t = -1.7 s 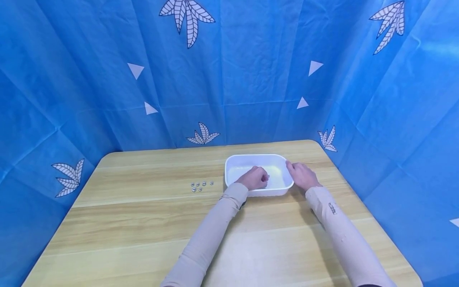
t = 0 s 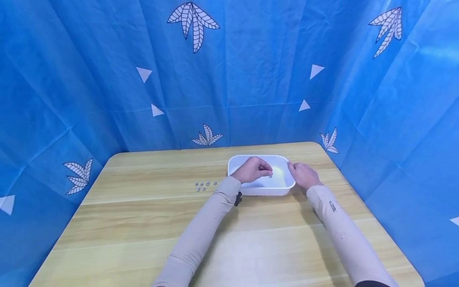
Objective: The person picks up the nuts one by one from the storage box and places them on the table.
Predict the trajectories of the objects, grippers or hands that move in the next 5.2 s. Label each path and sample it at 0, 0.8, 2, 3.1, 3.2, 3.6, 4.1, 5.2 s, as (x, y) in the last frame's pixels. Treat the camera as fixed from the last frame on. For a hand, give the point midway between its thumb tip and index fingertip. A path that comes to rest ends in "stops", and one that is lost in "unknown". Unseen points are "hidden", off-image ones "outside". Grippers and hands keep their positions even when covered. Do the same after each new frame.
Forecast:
small metal nut: (272, 171) (259, 167) (219, 172) (210, 187) (210, 187) (210, 187) hidden hidden
left hand: (269, 174) (257, 167) (216, 173) (207, 188) (208, 189) (208, 189) (208, 187) (232, 168)

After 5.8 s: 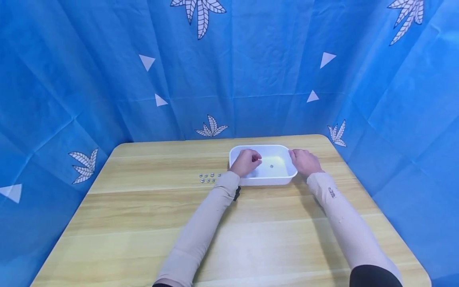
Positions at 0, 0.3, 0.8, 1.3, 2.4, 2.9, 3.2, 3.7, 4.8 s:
left hand: (259, 160) (264, 163) (268, 164) (268, 166) (267, 176) (266, 175) (271, 172) (274, 165) (276, 162)

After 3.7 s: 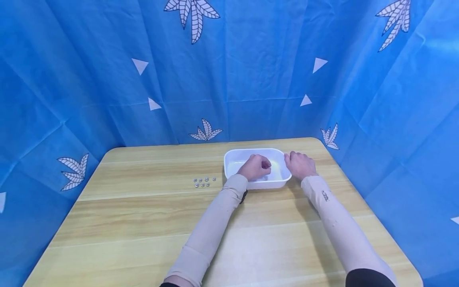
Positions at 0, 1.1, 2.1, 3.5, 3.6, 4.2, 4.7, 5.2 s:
small metal nut: hidden (272, 165) (259, 161) (239, 160) (235, 160) (222, 167) (213, 177) hidden
left hand: (268, 169) (270, 165) (257, 162) (236, 161) (233, 161) (219, 167) (211, 178) (210, 182)

